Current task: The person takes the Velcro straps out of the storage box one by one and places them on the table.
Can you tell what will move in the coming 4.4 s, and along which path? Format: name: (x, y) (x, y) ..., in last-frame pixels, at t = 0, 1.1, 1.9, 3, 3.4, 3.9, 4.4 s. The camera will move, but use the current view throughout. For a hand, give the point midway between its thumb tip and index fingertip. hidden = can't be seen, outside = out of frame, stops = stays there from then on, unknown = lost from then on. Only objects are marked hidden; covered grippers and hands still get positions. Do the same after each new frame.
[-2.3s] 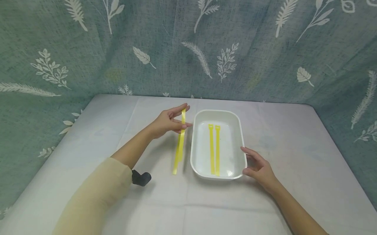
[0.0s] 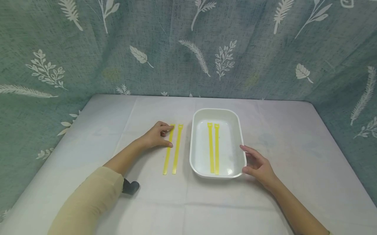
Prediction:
yellow Velcro strap: (217, 149) (217, 149) (217, 149) (217, 149) (217, 149) (225, 148) (229, 149)
left hand: (167, 135) (177, 120) (200, 108) (212, 126) (211, 131) (217, 130) (222, 132)

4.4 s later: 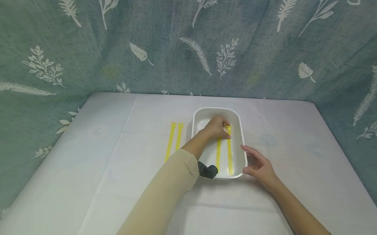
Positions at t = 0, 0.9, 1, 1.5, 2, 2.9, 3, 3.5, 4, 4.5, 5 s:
yellow Velcro strap: (230, 149) (230, 139) (229, 138) (228, 131) (223, 129) (201, 122) (198, 122) (184, 130) (167, 139) (158, 145) (159, 147)
left hand: (222, 132) (226, 119) (226, 117) (226, 114) (220, 110) (197, 104) (195, 105) (181, 111) (166, 119) (158, 129) (159, 134)

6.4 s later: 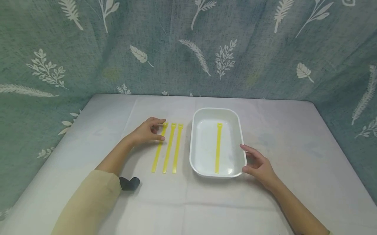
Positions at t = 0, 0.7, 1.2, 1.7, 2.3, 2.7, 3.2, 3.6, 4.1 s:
left hand: (159, 129) (169, 115) (181, 108) (195, 104) (215, 109) (218, 119) (214, 128) (213, 132) (214, 132)

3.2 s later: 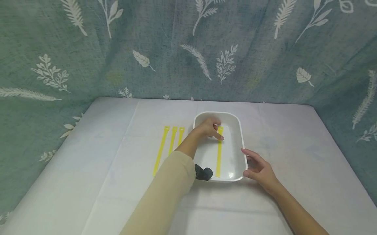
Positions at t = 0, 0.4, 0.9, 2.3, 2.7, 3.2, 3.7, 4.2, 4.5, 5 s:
yellow Velcro strap: (219, 152) (219, 152) (221, 149) (226, 137) (226, 132) (221, 130) (210, 128) (196, 128) (185, 128) (168, 134)
left hand: (215, 131) (214, 136) (215, 135) (220, 119) (220, 117) (217, 114) (206, 112) (193, 110) (183, 111) (166, 117)

